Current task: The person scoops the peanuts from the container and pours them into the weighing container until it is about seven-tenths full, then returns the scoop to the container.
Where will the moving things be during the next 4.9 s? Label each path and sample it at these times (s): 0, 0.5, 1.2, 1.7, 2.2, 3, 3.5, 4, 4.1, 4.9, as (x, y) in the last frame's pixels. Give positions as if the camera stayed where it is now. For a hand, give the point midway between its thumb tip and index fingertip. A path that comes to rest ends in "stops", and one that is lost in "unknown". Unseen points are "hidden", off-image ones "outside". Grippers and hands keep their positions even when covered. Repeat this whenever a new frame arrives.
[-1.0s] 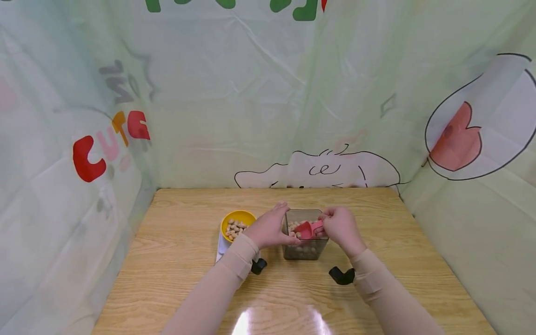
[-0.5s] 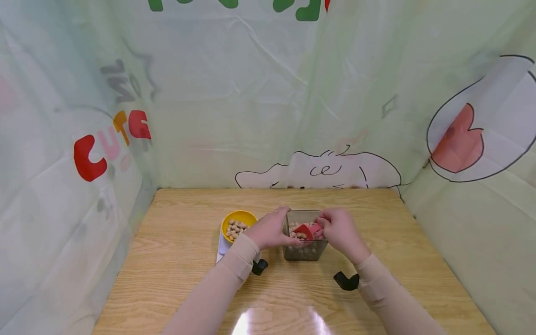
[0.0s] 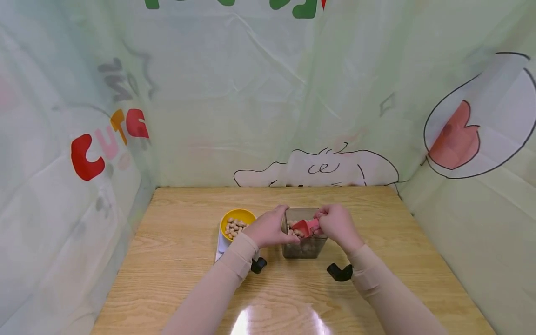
pink plastic scoop: (306, 227) (306, 227) (303, 227) (307, 224) (302, 227) (308, 223) (308, 223) (311, 223) (312, 224) (316, 222)
scoopful of peanuts: hidden hidden (295, 232) (297, 229) (296, 232) (296, 225) (297, 224) (298, 224) (299, 223) (306, 221)
right hand: (328, 218) (327, 216) (325, 217) (332, 214) (324, 218) (336, 215) (337, 214) (338, 216) (340, 216) (345, 216)

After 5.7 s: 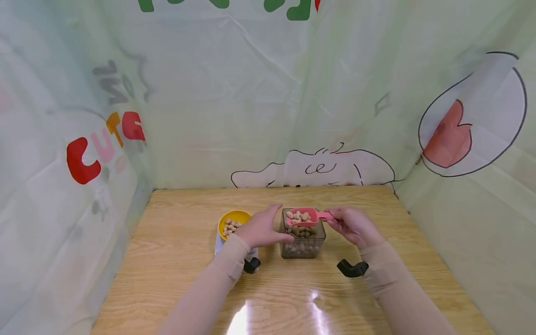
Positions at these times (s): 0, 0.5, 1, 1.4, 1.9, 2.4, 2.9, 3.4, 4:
pink plastic scoop: (308, 217) (290, 213) (268, 215) (262, 214) (257, 209) (256, 210) (257, 215) (279, 211) (312, 224)
scoopful of peanuts: (299, 217) (281, 214) (260, 217) (254, 217) (238, 227) stops
left hand: (300, 219) (271, 213) (252, 221) (247, 225) (247, 225) (247, 224) (249, 222) (249, 219) (258, 239)
right hand: (338, 210) (320, 204) (300, 204) (290, 201) (281, 198) (279, 200) (284, 201) (311, 201) (341, 212)

